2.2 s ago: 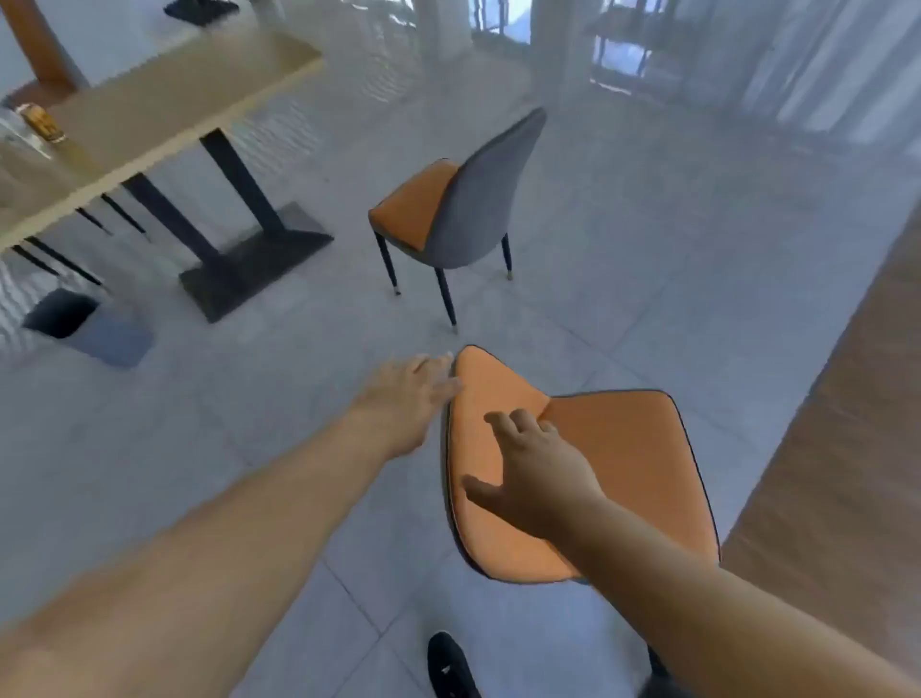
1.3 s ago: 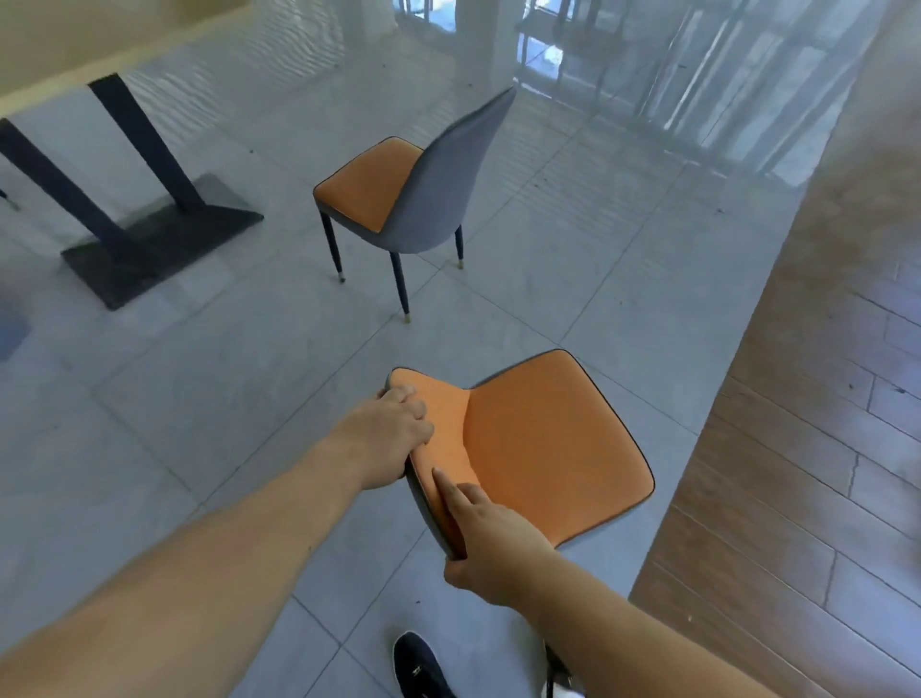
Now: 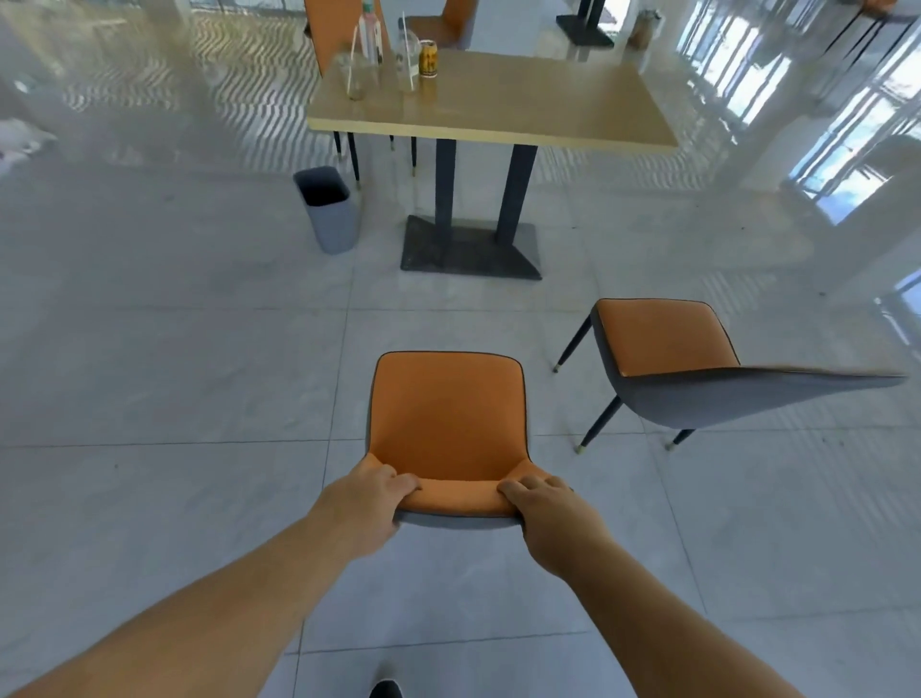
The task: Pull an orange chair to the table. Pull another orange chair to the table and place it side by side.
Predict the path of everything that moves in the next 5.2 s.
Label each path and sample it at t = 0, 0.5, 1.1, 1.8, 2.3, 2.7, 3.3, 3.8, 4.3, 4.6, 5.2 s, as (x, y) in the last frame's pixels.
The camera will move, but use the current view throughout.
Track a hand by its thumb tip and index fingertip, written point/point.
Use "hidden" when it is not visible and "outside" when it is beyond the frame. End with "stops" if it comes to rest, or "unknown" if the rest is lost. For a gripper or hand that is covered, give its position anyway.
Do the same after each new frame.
orange chair with gray back: (449, 436) (461, 340) (450, 268) (448, 231) (445, 219) (442, 231) stops
orange chair with gray back: (691, 371) (691, 371) (691, 371) (691, 371) (691, 371) (691, 371) (674, 372) (675, 367) (633, 314) (614, 283) (599, 229)
left hand: (405, 511)/(420, 479) (426, 358)/(438, 339) (425, 243)/(434, 232) (423, 180)/(435, 173) (512, 163)/(505, 141) (676, 202)/(669, 178) (849, 366)/(798, 346) (802, 368)/(783, 358) (704, 296)/(692, 288) (659, 258)/(651, 252) (627, 204)/(622, 199)
right hand: (525, 510)/(498, 485) (522, 353)/(503, 341) (504, 238)/(488, 231) (496, 180)/(484, 173) (547, 170)/(559, 141) (710, 218)/(736, 190) (867, 377)/(857, 348) (835, 380)/(817, 360) (736, 314)/(726, 297) (693, 274)/(687, 262) (662, 213)/(657, 207)

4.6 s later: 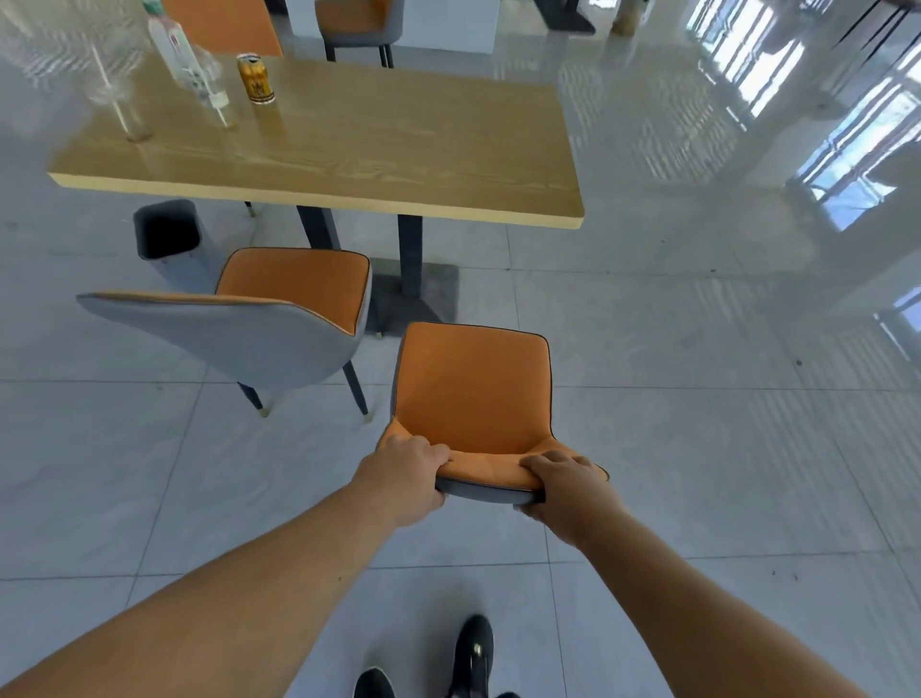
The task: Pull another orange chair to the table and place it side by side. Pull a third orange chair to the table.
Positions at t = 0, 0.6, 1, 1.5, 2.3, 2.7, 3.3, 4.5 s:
orange chair with gray back: (266, 317) (266, 317) (266, 317) (265, 312) (253, 287) (239, 270) (247, 142) hidden
orange chair with gray back: (478, 414) (467, 335) (460, 321) (454, 314) (425, 300) (407, 289) (418, 203) hidden
left hand: (449, 485)/(449, 460) (444, 354)/(446, 337) (413, 329)/(408, 307) (243, 337)/(247, 307) (241, 324)/(239, 315) (246, 320)/(245, 310) (445, 104)/(423, 79) outside
right hand: (513, 502)/(520, 463) (503, 364)/(507, 344) (485, 356)/(499, 329) (413, 331)/(414, 325) (382, 331)/(380, 335) (365, 328)/(367, 330) (487, 137)/(531, 114) outside

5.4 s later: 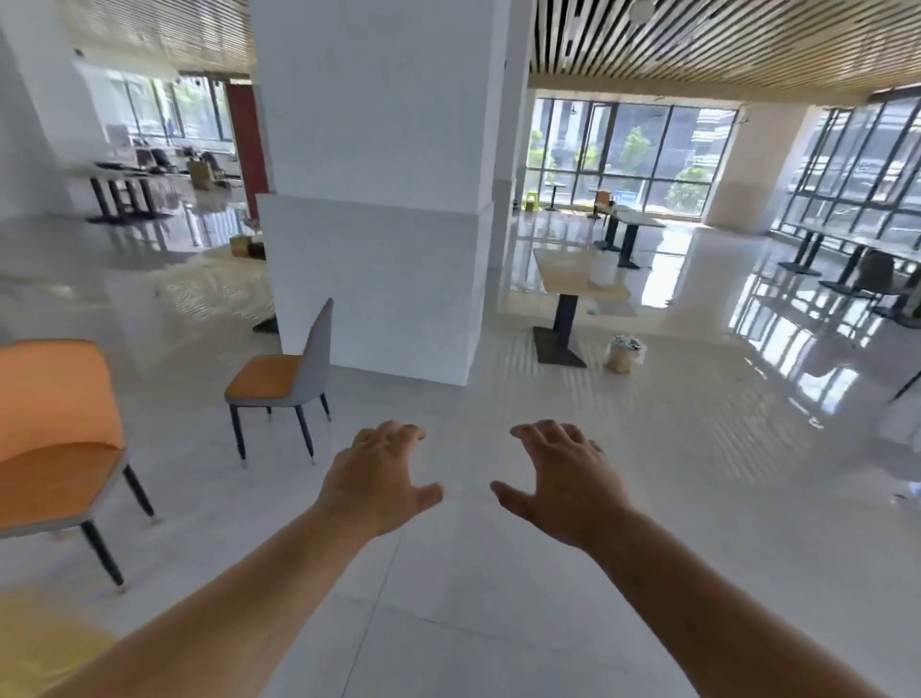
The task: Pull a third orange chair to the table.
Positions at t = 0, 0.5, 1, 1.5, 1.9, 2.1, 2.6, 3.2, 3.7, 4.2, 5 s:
orange chair with gray back: (288, 374) (288, 374) (288, 374) (288, 374) (288, 374) (288, 374) (288, 378) (276, 419) (271, 499) (248, 564) (157, 695)
left hand: (445, 481)/(420, 429) (422, 329)/(403, 311) (396, 275)/(374, 264) (353, 271)/(334, 270) (335, 286)/(314, 286) (330, 295)/(308, 299) (329, 318)/(322, 317) (329, 339)/(325, 340) (329, 374)/(327, 377) (293, 396)/(289, 401) (224, 464)/(215, 472)
right hand: (491, 482)/(514, 427) (449, 324)/(459, 302) (419, 271)/(418, 258) (373, 261)/(371, 251) (348, 271)/(342, 264) (336, 284)/(323, 279) (332, 309)/(323, 311) (326, 329)/(319, 331) (312, 364)/(307, 370) (262, 392)/(264, 399) (181, 453)/(181, 463)

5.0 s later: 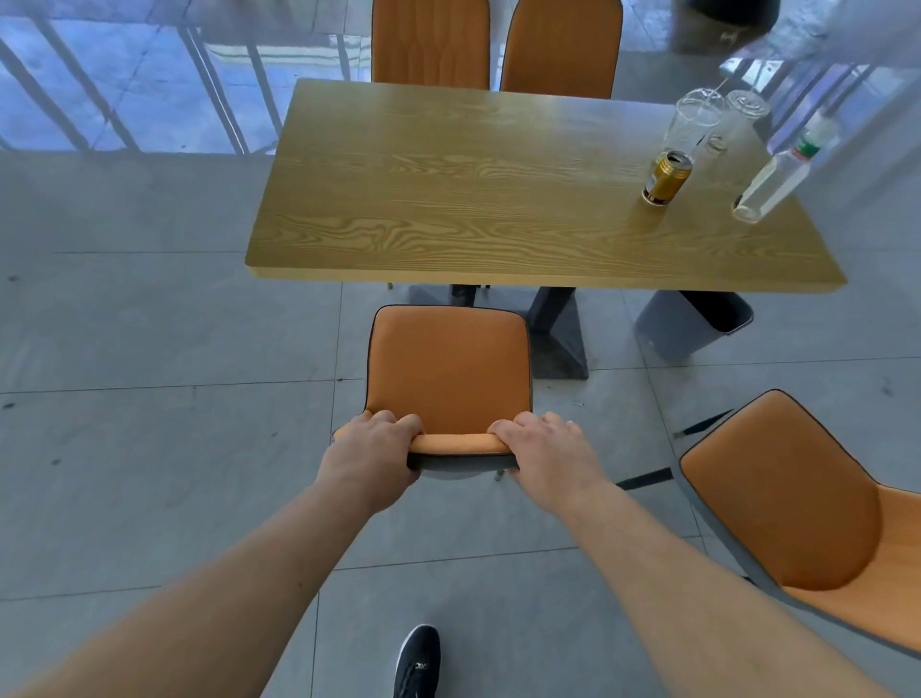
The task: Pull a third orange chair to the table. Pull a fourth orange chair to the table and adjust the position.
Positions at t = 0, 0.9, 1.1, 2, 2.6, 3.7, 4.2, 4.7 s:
orange chair with gray back: (449, 391) (445, 380) (445, 380) (445, 380) (445, 380) (445, 380) (445, 380) (490, 397)
orange chair with gray back: (813, 518) (813, 518) (813, 518) (813, 518) (832, 521) (696, 424) (679, 387) (684, 397)
left hand: (422, 459)/(421, 436) outside/(878, 439) outside outside outside (836, 518)/(840, 495) (798, 448)/(804, 425) (649, 457)/(634, 421)
right hand: (516, 453)/(494, 434) outside outside outside outside (905, 521)/(874, 491) (872, 444)/(844, 429) (782, 474)/(776, 446)

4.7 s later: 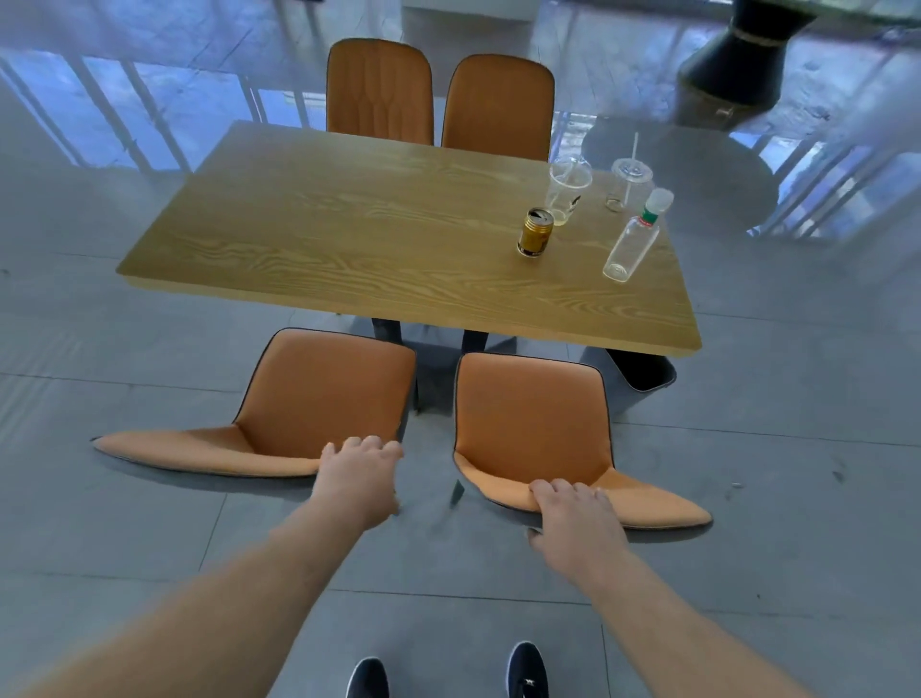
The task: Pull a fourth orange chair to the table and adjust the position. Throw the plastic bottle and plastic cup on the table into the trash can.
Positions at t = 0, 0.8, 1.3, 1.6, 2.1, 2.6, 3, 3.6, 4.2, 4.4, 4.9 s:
orange chair with gray back: (302, 417) (304, 424) (310, 422) (347, 415) stops
orange chair with gray back: (544, 446) (518, 455) (504, 450) (537, 461) stops
left hand: (394, 490)/(398, 454) (310, 491)/(313, 492) (331, 479)/(331, 478) (386, 474)/(367, 439) (789, 391)/(753, 314) outside outside outside (833, 116)/(787, 97) (752, 152)/(709, 139) (670, 194)/(644, 190)
right hand: (527, 526)/(535, 497) (483, 507)/(470, 513) (454, 506)/(444, 509) (417, 492)/(438, 465) (862, 397)/(888, 371) outside outside outside (883, 106)/(841, 76) (810, 122)/(766, 96) (678, 156)/(640, 125)

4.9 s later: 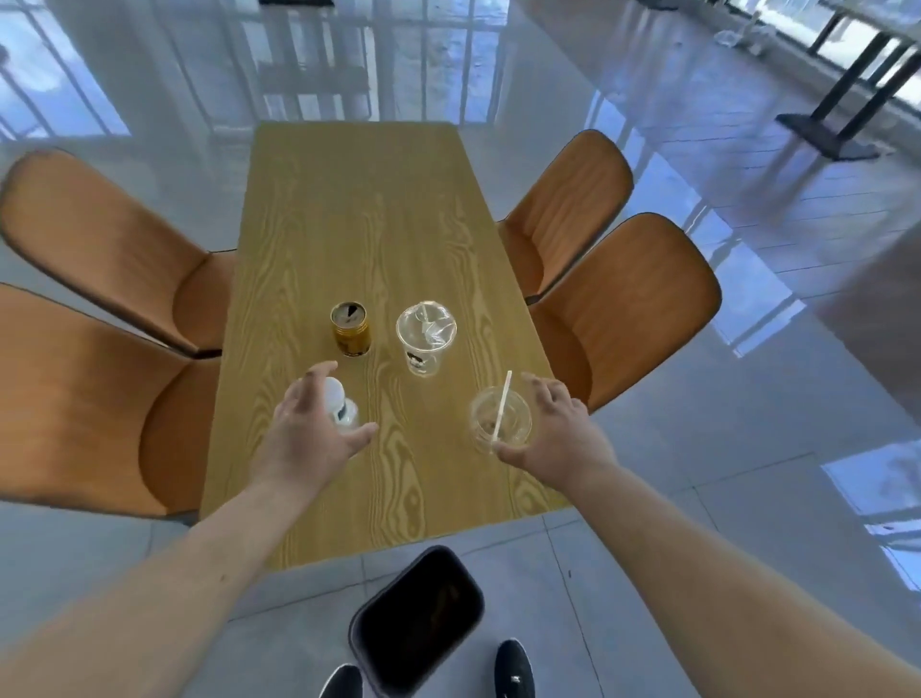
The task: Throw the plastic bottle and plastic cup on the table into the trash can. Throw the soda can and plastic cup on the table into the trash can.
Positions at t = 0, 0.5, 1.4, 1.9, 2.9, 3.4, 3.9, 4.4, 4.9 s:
clear plastic bottle with white cap: (340, 404) (345, 407) (375, 595) (379, 631) (424, 634) stops
clear flat-lid plastic cup with straw: (499, 417) (493, 415) (457, 586) (452, 608) (419, 636) hidden hidden hidden hidden
gold soda can: (351, 328) (351, 328) (351, 328) (351, 328) (351, 328) (351, 328) (351, 328) (352, 336) (365, 516)
clear dome-lid plastic cup with straw: (426, 337) (426, 337) (426, 337) (426, 337) (426, 337) (426, 337) (426, 337) (416, 339) (462, 454)
left hand: (377, 430)/(332, 369) (373, 411)/(346, 399) (405, 630)/(380, 599) (405, 654)/(385, 634) (405, 655)/(370, 624) (388, 539)/(348, 499) (376, 347)/(318, 307) (374, 348)/(345, 320) (388, 541)/(359, 499)
right hand: (491, 443)/(532, 372) (474, 443)/(501, 386) (442, 631)/(456, 539) (445, 641)/(451, 568) (444, 639)/(450, 565) (444, 546)/(459, 468) (425, 365)/(447, 288) (413, 364)/(413, 309) (448, 494)/(459, 428)

